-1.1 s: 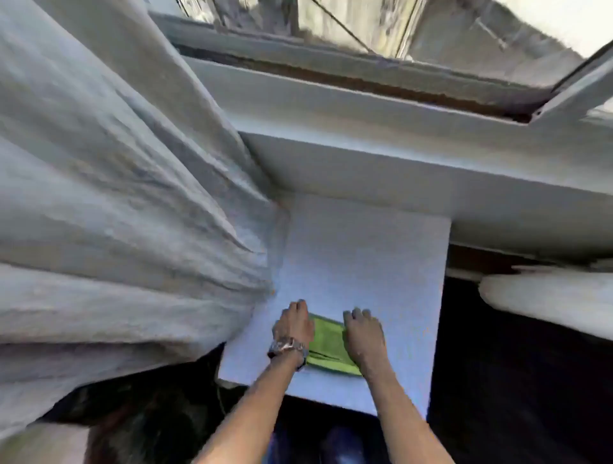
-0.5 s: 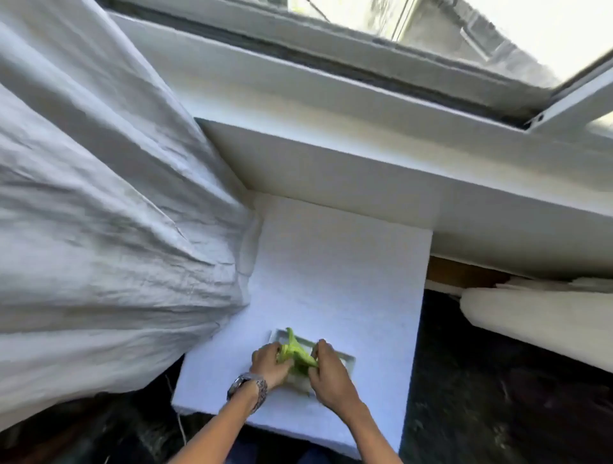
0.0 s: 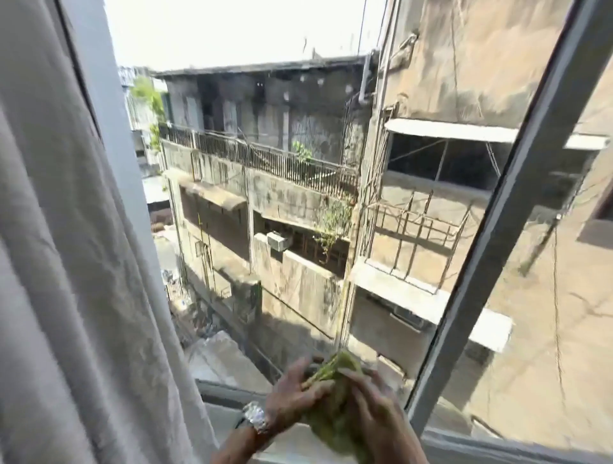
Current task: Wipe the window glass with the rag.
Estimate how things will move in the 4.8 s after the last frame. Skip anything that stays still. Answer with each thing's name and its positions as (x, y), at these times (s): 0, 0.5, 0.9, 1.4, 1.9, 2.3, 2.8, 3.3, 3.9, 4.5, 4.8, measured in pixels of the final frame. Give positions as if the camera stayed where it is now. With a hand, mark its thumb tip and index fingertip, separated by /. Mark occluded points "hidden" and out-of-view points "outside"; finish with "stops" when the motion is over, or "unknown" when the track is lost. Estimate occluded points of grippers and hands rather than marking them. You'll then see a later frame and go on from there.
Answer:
green folded rag: (338, 402) (405, 113) (400, 112) (353, 72) (374, 106) (386, 16) (420, 124) (357, 128) (451, 128) (402, 183) (453, 93)
left hand: (335, 389)/(332, 370) (275, 16)/outside (263, 46)/outside (257, 43)/outside (259, 41)/outside (257, 44)/outside (258, 45)/outside (258, 44)/outside (259, 47)/outside (254, 42)/outside (236, 38)/outside
right hand: (348, 393)/(345, 369) (387, 106)/(400, 75) (364, 84)/(386, 82) (307, 76)/(314, 48) (339, 113)/(339, 91) (340, 9)/outside (386, 135)/(392, 103) (312, 142)/(327, 106) (423, 137)/(453, 88) (368, 211)/(383, 160) (404, 106)/(444, 58)

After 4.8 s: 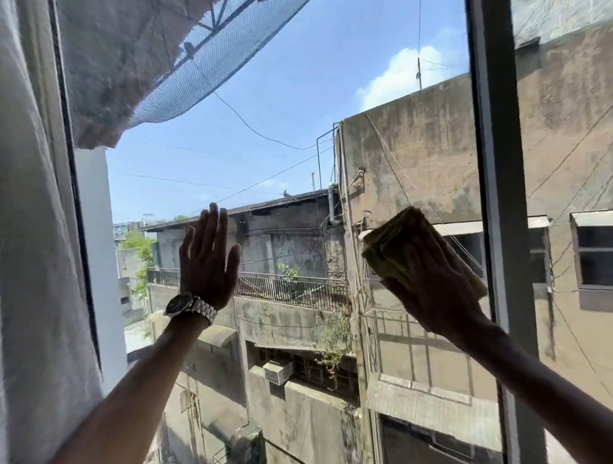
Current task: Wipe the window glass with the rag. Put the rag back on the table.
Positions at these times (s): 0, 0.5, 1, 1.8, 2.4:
green folded rag: (421, 260) (294, 271) (353, 171) (323, 323) outside
left hand: (232, 243)/(218, 209) (216, 250)/(207, 221) (219, 251)/(209, 220) (301, 320)/(282, 300) outside
right hand: (385, 276)/(404, 234) (265, 294)/(261, 263) (317, 177)/(334, 150) (357, 305)/(364, 286) outside

